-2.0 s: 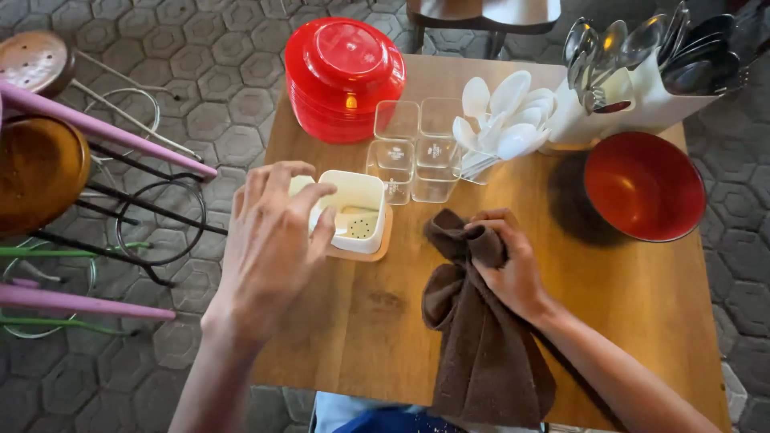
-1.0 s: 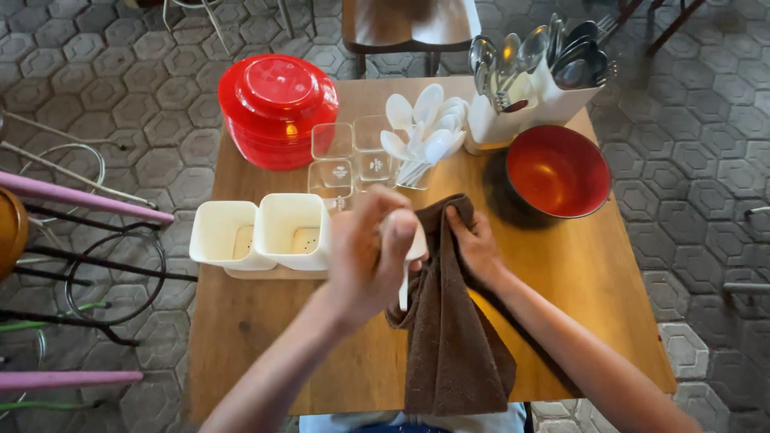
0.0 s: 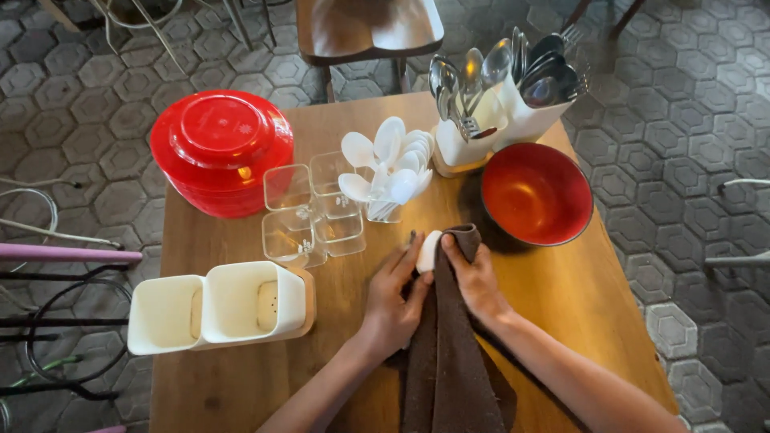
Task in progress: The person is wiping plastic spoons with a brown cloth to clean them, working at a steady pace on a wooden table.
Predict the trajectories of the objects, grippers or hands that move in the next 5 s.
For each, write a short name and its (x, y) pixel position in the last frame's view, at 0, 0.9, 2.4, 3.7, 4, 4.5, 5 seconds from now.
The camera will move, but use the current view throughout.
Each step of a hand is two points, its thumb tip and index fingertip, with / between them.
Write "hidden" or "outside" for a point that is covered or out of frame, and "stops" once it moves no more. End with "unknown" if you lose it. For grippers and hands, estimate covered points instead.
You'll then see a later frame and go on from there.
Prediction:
brown cloth: (451, 349) (447, 352) (453, 354) (447, 361) (454, 357) (449, 368) (444, 367)
white plastic spoon: (425, 265) (424, 255) (431, 270) (420, 260) (438, 280) (432, 270) (420, 261)
left hand: (429, 274)/(423, 232) (412, 280)/(425, 237) (424, 284)/(434, 245) (412, 276)/(415, 237) (433, 297)/(447, 250) (433, 292)/(433, 247) (418, 294)/(417, 241)
right hand: (442, 228)/(445, 254) (411, 257)/(421, 261) (443, 226)/(443, 261) (413, 276)/(420, 254) (460, 231)/(452, 258) (420, 266)/(426, 262) (417, 286)/(418, 249)

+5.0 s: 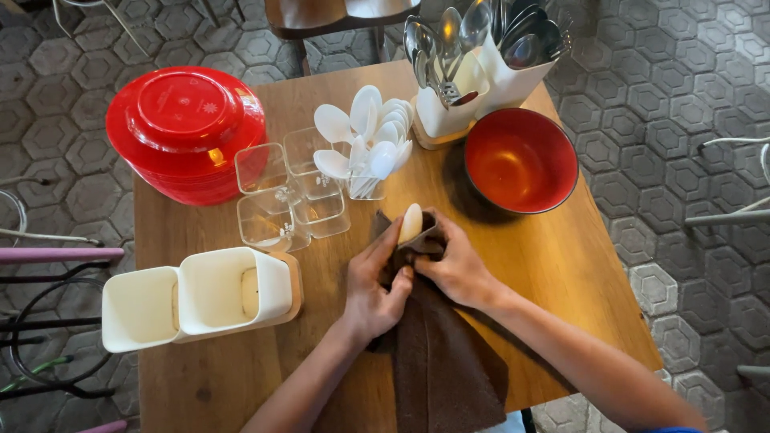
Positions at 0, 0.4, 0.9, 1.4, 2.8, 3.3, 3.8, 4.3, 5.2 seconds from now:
white plastic spoon: (408, 237) (407, 237) (410, 232) (410, 234) (410, 234) (426, 225) (418, 248) (422, 232) (392, 240)
left hand: (409, 270)/(404, 217) (408, 265)/(396, 211) (420, 272)/(390, 203) (421, 275)/(407, 208) (390, 252)/(400, 208) (396, 263)/(418, 221) (404, 272)/(423, 223) (397, 259)/(410, 229) (392, 248)/(394, 255)
right hand: (407, 262)/(406, 226) (409, 261)/(404, 225) (419, 231)/(417, 245) (412, 234)/(414, 228) (400, 254)/(404, 240) (413, 235)/(426, 231) (441, 212)/(434, 230) (417, 243)/(406, 240) (402, 260)/(400, 266)

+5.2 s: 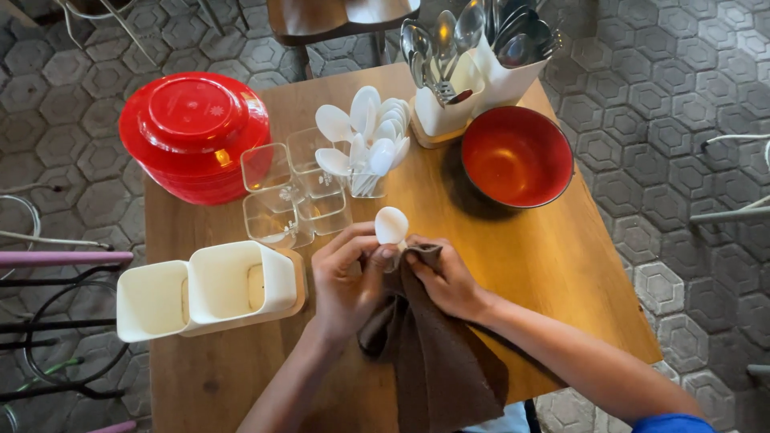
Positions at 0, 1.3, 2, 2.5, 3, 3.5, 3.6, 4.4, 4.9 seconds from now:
brown cloth: (436, 346) (427, 361) (434, 342) (443, 332) (442, 331) (444, 333) (446, 337) (440, 347) (432, 332)
white plastic spoon: (392, 235) (344, 227) (363, 222) (420, 236) (417, 240) (428, 238) (429, 246) (327, 155) (348, 126)
left hand: (391, 240)/(393, 248) (332, 223)/(339, 236) (389, 248)/(384, 238) (422, 269)/(419, 271) (418, 268)/(419, 267) (417, 259)/(413, 261) (408, 261)/(402, 255) (307, 149)/(308, 155) (333, 130)/(334, 114)
right hand: (403, 255)/(401, 261) (380, 294)/(378, 277) (408, 237)/(397, 243) (419, 227)/(413, 223) (425, 223)/(417, 214) (432, 226)/(425, 240) (432, 238)/(418, 246) (385, 265)/(369, 252) (404, 281)/(372, 232)

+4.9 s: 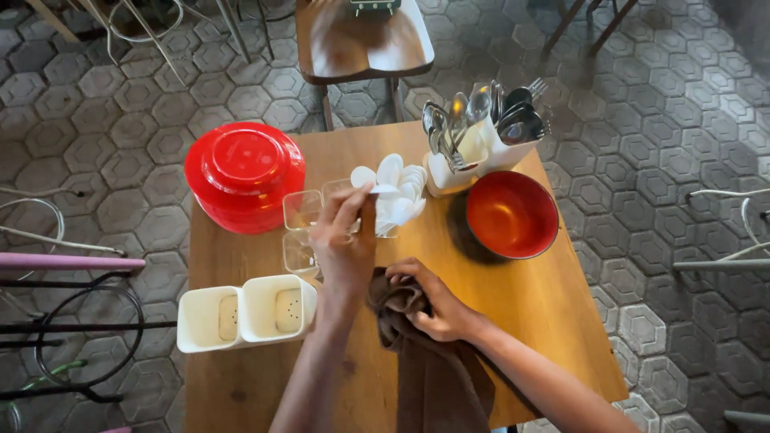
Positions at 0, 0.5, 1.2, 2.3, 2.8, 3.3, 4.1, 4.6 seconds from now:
brown cloth: (433, 361) (421, 348) (421, 348) (421, 348) (421, 348) (421, 348) (421, 348) (436, 366)
clear cup of white plastic spoons: (390, 200) (392, 206) (386, 161) (330, 157) stops
left hand: (368, 194)/(371, 183) (380, 213)/(367, 184) (305, 176)/(291, 152) (317, 190)/(289, 162) (339, 207)/(315, 171) (348, 216)/(324, 174) (371, 225)/(346, 183) (450, 201)/(444, 185)
right hand: (411, 314)/(387, 271) (390, 239)/(428, 183) (378, 179)/(400, 172) (352, 176)/(351, 153) (356, 269)/(367, 216) (354, 266)/(365, 222) (352, 262)/(363, 226) (400, 297)/(397, 276)

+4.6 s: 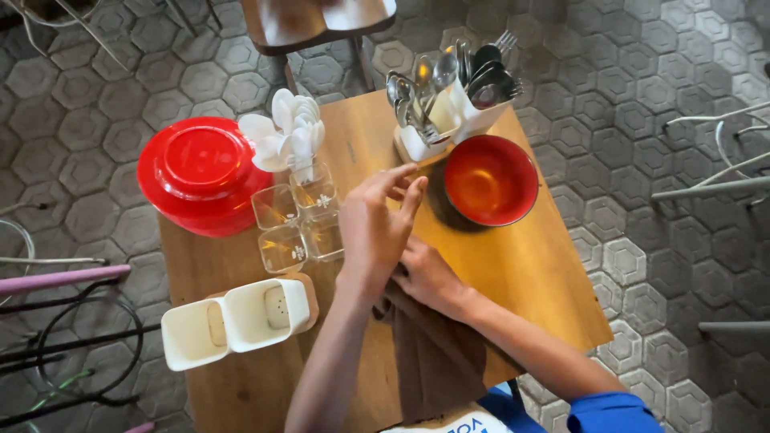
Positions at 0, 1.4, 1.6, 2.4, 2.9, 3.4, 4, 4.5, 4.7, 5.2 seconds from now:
brown cloth: (433, 339) (432, 322) (433, 315) (435, 332) (430, 328) (423, 320) (428, 335) (429, 333) (429, 332) (423, 324)
metal spoon: hidden (378, 234) (383, 248) (396, 241) (391, 240) (385, 235) (401, 233) stops
left hand: (427, 183)/(419, 166) (346, 201)/(377, 210) (374, 225)/(386, 226) (394, 250)/(405, 243) (391, 250)/(398, 247) (387, 251)/(398, 245) (394, 249)/(402, 245) (395, 253)/(403, 254) stops
right hand: (390, 276)/(385, 256) (418, 212)/(412, 221) (431, 218)/(422, 206) (395, 234)/(403, 236) (395, 212)/(399, 227) (377, 231)/(387, 241) (404, 226)/(408, 234) (407, 233)/(410, 241) (397, 237)/(401, 240) (399, 239)/(403, 244)

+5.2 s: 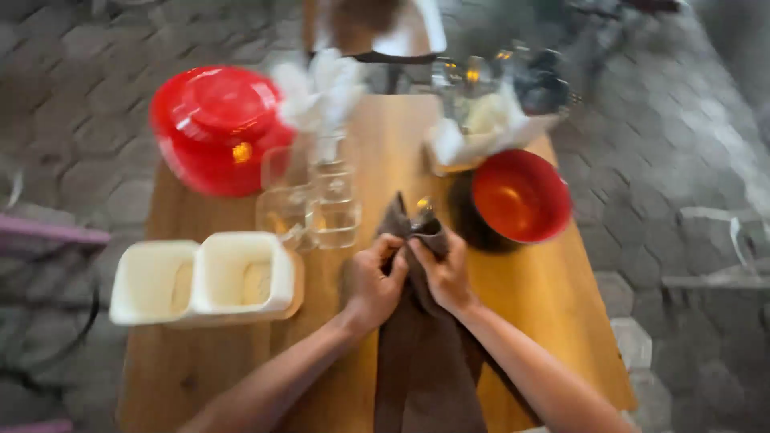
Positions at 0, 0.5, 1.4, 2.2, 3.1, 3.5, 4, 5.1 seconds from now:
brown cloth: (426, 331) (431, 341) (429, 339) (433, 339) (435, 341) stops
metal spoon: (416, 225) (421, 232) (419, 233) (414, 246) (416, 243) (418, 241) stops
left hand: (402, 250)/(407, 251) (414, 253)/(418, 254) (408, 259)/(412, 263) (407, 261)/(409, 265) (408, 263)/(412, 266) (418, 269)/(420, 270) (412, 262)/(413, 263) (415, 268)/(416, 268)
right hand: (411, 238)/(414, 244) (437, 247)/(434, 235) (414, 241)/(422, 241) (420, 235)/(424, 228) (416, 237)/(424, 214) (454, 209)/(444, 240) (421, 224)/(427, 239) (417, 235)/(425, 237)

